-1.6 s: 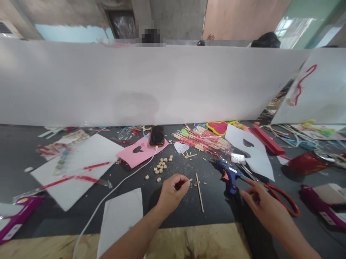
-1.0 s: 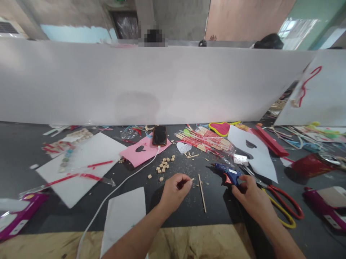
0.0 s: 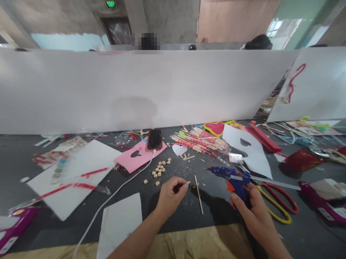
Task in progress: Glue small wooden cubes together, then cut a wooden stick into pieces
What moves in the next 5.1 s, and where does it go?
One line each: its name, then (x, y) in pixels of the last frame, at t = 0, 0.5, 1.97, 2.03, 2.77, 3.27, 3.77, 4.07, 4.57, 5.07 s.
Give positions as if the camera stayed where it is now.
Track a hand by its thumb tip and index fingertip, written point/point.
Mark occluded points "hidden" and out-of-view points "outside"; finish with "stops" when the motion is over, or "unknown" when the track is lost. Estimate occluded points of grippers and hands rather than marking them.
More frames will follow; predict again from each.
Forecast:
blue hot glue gun: (234, 178) (233, 178) (294, 180) (297, 180) (279, 183) stops
scissors with red and yellow handles: (261, 185) (261, 185) (261, 185) (261, 185) (261, 185) (258, 185) (257, 183) (236, 186) (224, 185) (241, 166)
right hand: (234, 192)/(237, 184) (238, 197)/(238, 186) (294, 194)/(300, 185) (297, 192)/(301, 184) (278, 200)/(275, 195) (274, 201)/(265, 197) (270, 198)/(261, 194) (248, 197)/(242, 194) (238, 190)/(236, 184) (245, 176)/(244, 168)

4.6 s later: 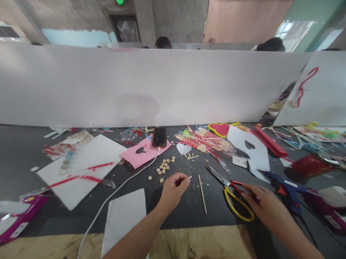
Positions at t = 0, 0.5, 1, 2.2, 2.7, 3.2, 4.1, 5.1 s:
scissors with red and yellow handles: (229, 186) (248, 167) (252, 173) (217, 189) (234, 171) (198, 179) (202, 184) (202, 184)
short wooden stick piece: (190, 178) (189, 176) (191, 178) (194, 183) (188, 175) (178, 167) (185, 174) (184, 176)
left hand: (190, 178)/(189, 183) (189, 178)/(188, 182) (191, 179)/(190, 184) (194, 184)/(194, 186) (189, 177)/(188, 180) (180, 167)/(179, 169) (187, 174)/(186, 175) (186, 176)/(186, 181)
right hand: (242, 192)/(240, 186) (250, 179)/(250, 170) (254, 179)/(239, 170) (223, 196)/(213, 184) (227, 184)/(229, 163) (198, 192)/(196, 171) (199, 191)/(203, 180) (199, 195)/(202, 180)

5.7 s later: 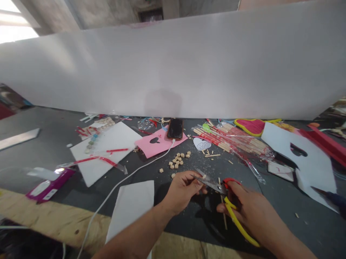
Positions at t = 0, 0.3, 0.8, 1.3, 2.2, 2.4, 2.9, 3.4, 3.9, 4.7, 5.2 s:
left hand: (208, 179)/(204, 186) (205, 178)/(205, 185) (205, 178)/(205, 179) (203, 179)/(205, 186) (204, 177)/(204, 178) (205, 177)/(203, 178) (208, 181)/(205, 181) (207, 179)/(205, 180) (208, 183)/(205, 181) (207, 184)/(206, 189) (207, 186)/(205, 191)
right hand: (220, 202)/(224, 189) (219, 204)/(224, 193) (218, 199)/(225, 188) (219, 210)/(227, 190) (220, 200)/(226, 188) (220, 203)/(226, 186) (217, 212)/(225, 185) (218, 202)/(223, 187) (217, 201)/(223, 190) (217, 215)/(223, 189) (218, 209)/(222, 189)

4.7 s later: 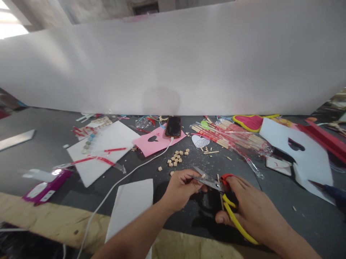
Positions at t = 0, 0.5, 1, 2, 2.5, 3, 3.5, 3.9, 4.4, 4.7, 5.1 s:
left hand: (206, 180)/(205, 186) (206, 182)/(204, 188) (208, 181)/(206, 180) (203, 178)/(206, 185) (205, 176)/(205, 182) (204, 177)/(203, 178) (204, 177)/(203, 179) (205, 181)/(207, 183) stops
right hand: (216, 211)/(222, 185) (217, 205)/(221, 185) (217, 197)/(222, 187) (216, 207)/(223, 187) (217, 198)/(221, 186) (218, 196)/(223, 186) (219, 194)/(214, 178) (216, 209)/(217, 183) (215, 198)/(217, 177) (216, 197)/(223, 181) (219, 194)/(224, 188)

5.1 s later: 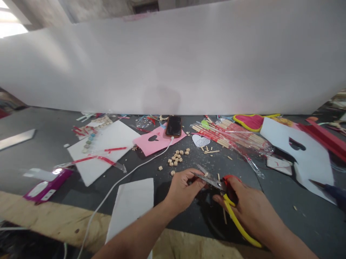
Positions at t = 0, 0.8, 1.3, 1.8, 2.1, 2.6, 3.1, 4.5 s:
right hand: (219, 193)/(224, 187) (218, 195)/(223, 188) (220, 193)/(223, 188) (219, 193)/(224, 188) (218, 199)/(224, 184) (217, 207)/(224, 185) (216, 200)/(224, 192) (216, 204)/(223, 185)

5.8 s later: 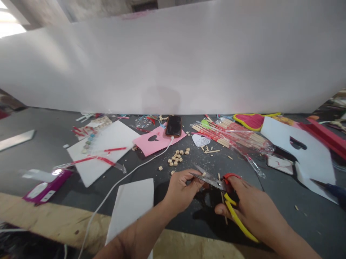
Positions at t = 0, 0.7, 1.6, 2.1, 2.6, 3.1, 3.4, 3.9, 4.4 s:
scissors with red and yellow handles: (225, 189) (225, 193) (225, 189) (225, 193) (226, 193) (228, 198) (227, 192) (229, 197) (227, 193)
left hand: (204, 177)/(207, 186) (204, 179)/(207, 183) (202, 177)/(206, 184) (204, 178)/(206, 180) (203, 176)/(207, 185) (207, 181)/(203, 189) (207, 178)/(205, 178) (204, 178)/(202, 184) (206, 176)/(202, 178)
right hand: (217, 203)/(224, 185) (216, 197)/(221, 188) (216, 201)/(224, 186) (217, 198)/(223, 190) (218, 198)/(224, 192) (220, 202)/(223, 193) (218, 196)/(224, 188) (219, 200)/(225, 193) (218, 196)/(227, 189)

